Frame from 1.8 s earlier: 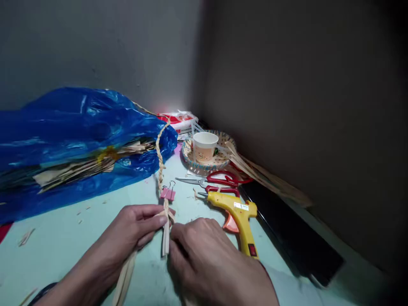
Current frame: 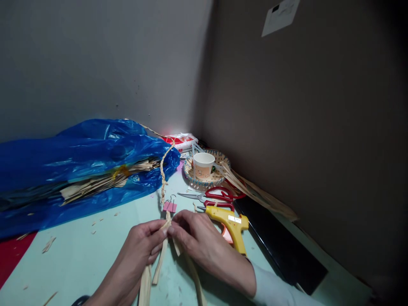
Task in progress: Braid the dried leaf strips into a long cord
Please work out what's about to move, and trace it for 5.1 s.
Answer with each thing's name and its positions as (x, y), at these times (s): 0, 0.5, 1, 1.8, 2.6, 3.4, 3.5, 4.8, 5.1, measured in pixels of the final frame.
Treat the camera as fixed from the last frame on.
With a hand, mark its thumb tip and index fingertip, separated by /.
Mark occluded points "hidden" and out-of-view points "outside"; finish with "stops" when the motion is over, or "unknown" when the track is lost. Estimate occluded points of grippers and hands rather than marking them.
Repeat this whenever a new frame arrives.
left hand: (179, 228)/(179, 231) (176, 229)/(176, 231) (172, 230)/(169, 244) (171, 227)/(171, 236) (179, 231)/(172, 238) (179, 235)/(172, 244) (178, 235)/(173, 244) (174, 241)/(166, 264) (179, 250)/(181, 261)
right hand: (174, 224)/(174, 229) (176, 228)/(172, 238) (178, 226)/(174, 237) (177, 226)/(173, 237) (181, 229)/(182, 241) (183, 250)/(174, 247) (178, 249)/(170, 243) (180, 232)/(177, 244) (181, 234)/(183, 248)

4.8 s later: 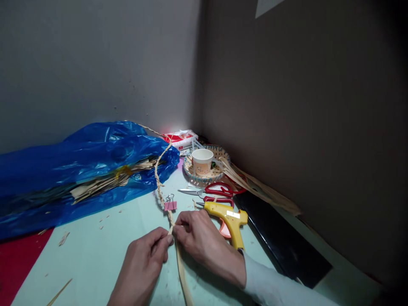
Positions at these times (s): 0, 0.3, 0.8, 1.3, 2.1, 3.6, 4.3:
left hand: (173, 235)/(166, 257) (178, 244)/(181, 254) (176, 230)/(173, 231) (178, 230)/(173, 242) (174, 234)/(170, 245) (174, 233)/(174, 239) (181, 231)/(175, 240)
right hand: (179, 227)/(176, 238) (180, 229)/(181, 243) (177, 229)/(172, 243) (184, 232)/(184, 241) (175, 255)/(173, 257) (174, 236)/(171, 254) (188, 238)/(188, 253)

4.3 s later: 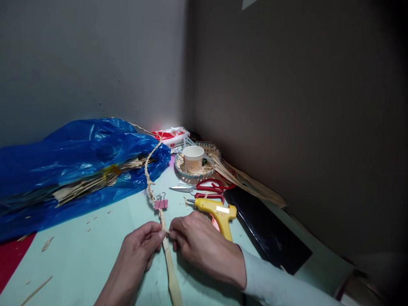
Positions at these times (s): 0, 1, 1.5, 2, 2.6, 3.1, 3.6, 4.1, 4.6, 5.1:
dried leaf strip: (242, 180) (224, 166) (244, 152) (215, 155) (172, 238) (175, 241) (185, 196) (176, 242) (178, 274) (179, 274)
curved dried leaf strip: hidden hidden (245, 189) (242, 205) (238, 210) stops
right hand: (178, 235)/(179, 250) (232, 173)/(229, 178) (244, 153)/(237, 156) (225, 168)/(218, 171) (181, 246)/(186, 258) (186, 264)/(186, 264) (198, 202)/(194, 194) (199, 291)/outside (167, 242)/(168, 243) (167, 235)/(167, 233)

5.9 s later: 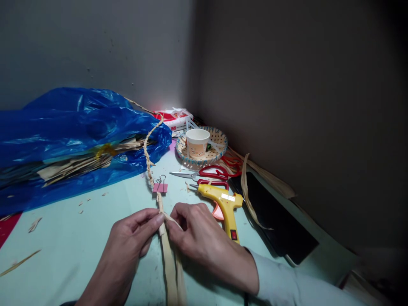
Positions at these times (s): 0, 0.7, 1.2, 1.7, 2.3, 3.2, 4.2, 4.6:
braided leaf cord: (159, 200) (158, 199) (159, 199) (158, 199) (158, 200) (158, 200) (160, 205) (160, 209)
left hand: (170, 220)/(168, 213) (167, 212)/(166, 226) (167, 214)/(167, 221) (166, 215)/(167, 213) (162, 218)/(158, 211) unknown
right hand: (169, 221)/(176, 231) (178, 240)/(163, 234) (155, 249)/(148, 228) (159, 219)/(157, 231) (161, 219)/(164, 239) (161, 224)/(160, 237) (173, 223)/(167, 239) (177, 226)/(182, 237)

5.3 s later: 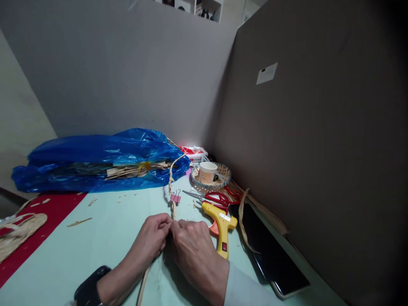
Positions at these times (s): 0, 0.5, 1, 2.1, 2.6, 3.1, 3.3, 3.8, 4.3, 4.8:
left hand: (175, 225)/(172, 233) (179, 218)/(169, 230) (179, 225)/(173, 232) (168, 240)/(175, 248) (177, 220)/(174, 228) (182, 223)/(176, 232) (179, 224)/(173, 235) (178, 227)/(172, 242) unknown
right hand: (176, 236)/(174, 237) (174, 241)/(168, 234) (176, 218)/(175, 229) (173, 226)/(176, 240) (174, 225)/(171, 236) (177, 227)/(172, 231) (177, 228)/(176, 237) (179, 241)/(175, 242) (167, 235)/(169, 231) (174, 224)/(174, 238)

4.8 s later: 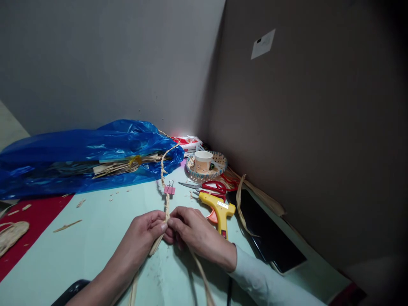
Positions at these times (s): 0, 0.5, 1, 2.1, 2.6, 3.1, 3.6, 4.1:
left hand: (176, 225)/(170, 227) (171, 225)/(166, 222) (169, 231)/(167, 247) (175, 224)/(165, 236) (173, 226)/(165, 242) (173, 225)/(169, 235) (168, 229)/(159, 250) (165, 233)/(165, 245)
right hand: (170, 219)/(171, 232) (167, 223)/(169, 231) (172, 226)/(173, 229) (179, 229)/(175, 238) (175, 259)/(168, 246) (172, 223)/(173, 231) (171, 226)/(168, 237) (172, 226)/(171, 237)

